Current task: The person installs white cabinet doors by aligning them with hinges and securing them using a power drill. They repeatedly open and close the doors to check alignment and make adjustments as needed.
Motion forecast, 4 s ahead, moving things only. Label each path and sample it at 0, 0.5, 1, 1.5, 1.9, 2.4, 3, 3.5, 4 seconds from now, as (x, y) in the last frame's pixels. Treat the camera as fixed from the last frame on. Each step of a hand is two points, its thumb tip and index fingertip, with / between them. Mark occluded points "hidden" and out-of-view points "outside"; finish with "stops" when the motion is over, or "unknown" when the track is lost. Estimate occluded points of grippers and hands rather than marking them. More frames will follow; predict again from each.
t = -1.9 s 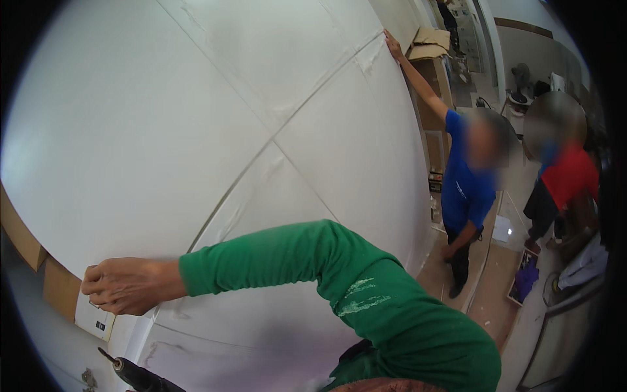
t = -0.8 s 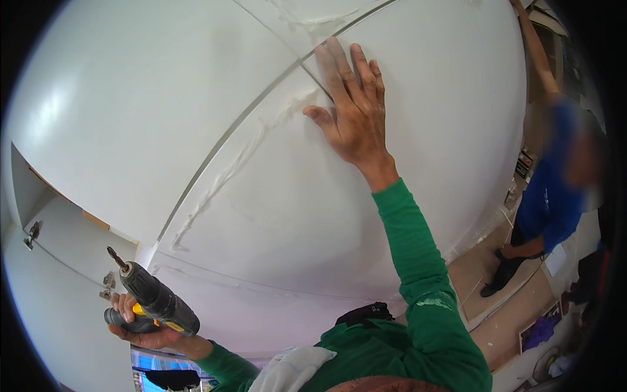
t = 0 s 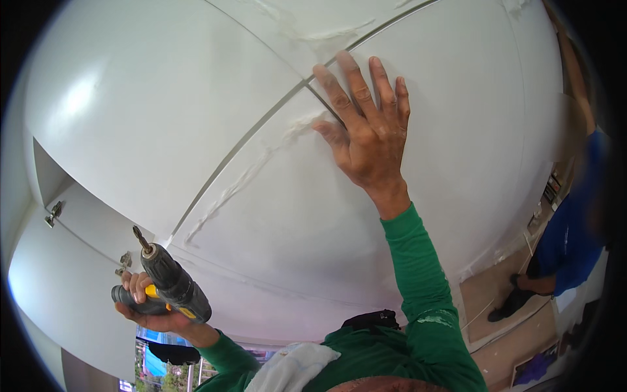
black and yellow cordless drill: (171, 291) (176, 285) (178, 283) (180, 281) (183, 279) (189, 273) (179, 279) (196, 280) (224, 288)
white cabinet door: (152, 98) (152, 98) (152, 98) (152, 98) (152, 98) (152, 98) (149, 140) (165, 192) (165, 192)
left hand: (118, 302)/(126, 291) (123, 299)/(131, 287) (125, 297)/(132, 283) (132, 288)/(136, 278) (138, 286)/(141, 276) (171, 286)/(162, 272) (149, 288)/(152, 280) (163, 295)/(168, 283) (178, 308)/(174, 294)
right hand: (311, 121)/(316, 75) (321, 65)/(325, 61) (316, 67)/(325, 65) (311, 70)/(321, 67) (307, 60)/(316, 60) (167, 206)/(153, 199) (151, 208)/(155, 197) (189, 247)/(179, 233) (221, 306)/(229, 266)

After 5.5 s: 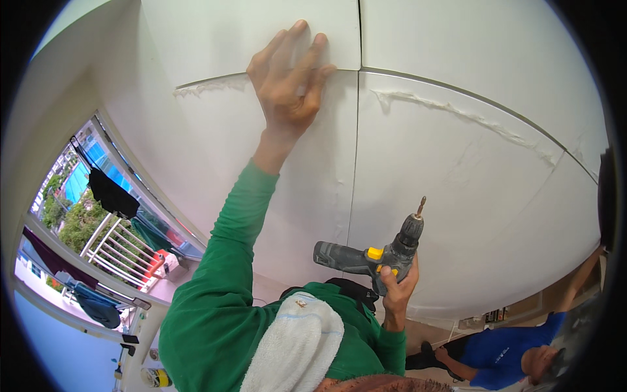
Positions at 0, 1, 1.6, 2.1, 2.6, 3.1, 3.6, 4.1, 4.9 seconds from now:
black and yellow cordless drill: (384, 263) (399, 265) (456, 174) (560, 179) hidden hidden outside outside outside
white cabinet door: (260, 24) outside outside outside outside (69, 83) (66, 89) stops
left hand: (330, 67)/(325, 43) (379, 66)/(394, 16) (420, 258)/(394, 196) (386, 45)/(378, 25) (252, 66)/(266, 44) (43, 202)/(20, 183) (41, 214)/(23, 203) (39, 223)/(20, 218) (39, 225)/(18, 218)
right hand: (385, 268)/(395, 247) (397, 265)/(408, 245) (473, 251)/(448, 157) (557, 190)/(523, 136) unknown

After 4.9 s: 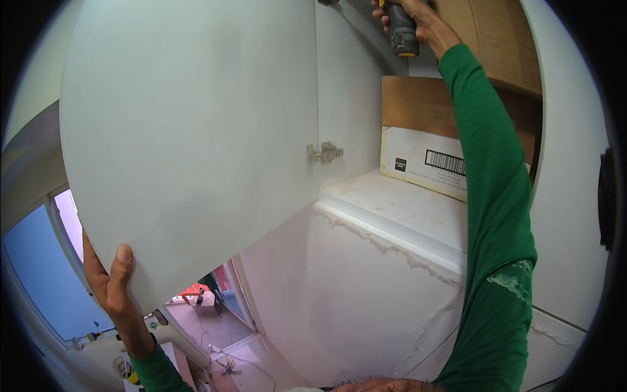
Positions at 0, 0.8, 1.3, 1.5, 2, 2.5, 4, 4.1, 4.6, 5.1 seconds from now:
white cabinet door: (190, 118) (188, 121) (187, 122) (187, 123) (187, 124) (186, 125) (396, 122) (421, 121) (433, 99) (431, 103)
left hand: (117, 249)/(90, 212) (115, 249)/(92, 216) (115, 249)/(95, 215) (113, 247)/(94, 214) (112, 247)/(93, 216) (112, 247)/(96, 216) (401, 297)/(417, 229) (444, 280)/(470, 222) (481, 239)/(506, 199) (487, 226)/(509, 189)

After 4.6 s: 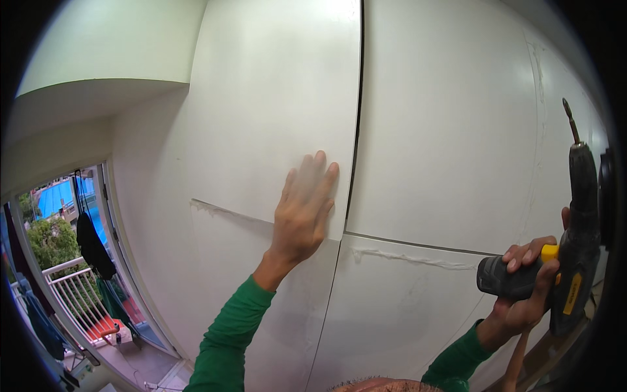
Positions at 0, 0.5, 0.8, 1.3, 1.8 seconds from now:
black and yellow cordless drill: (560, 269) (552, 282) (555, 276) (549, 260) (521, 277)
white cabinet door: (274, 108) (276, 111) (280, 123) (274, 181) (274, 181)
left hand: (324, 199)/(334, 165) (331, 191)/(341, 160) (325, 195)/(335, 164) (351, 206)/(338, 169) (353, 209)/(354, 175)
right hand: (555, 265)/(561, 216) (543, 277)/(554, 232) (544, 275)/(551, 229) (544, 259)/(539, 220) (507, 271)/(510, 250)

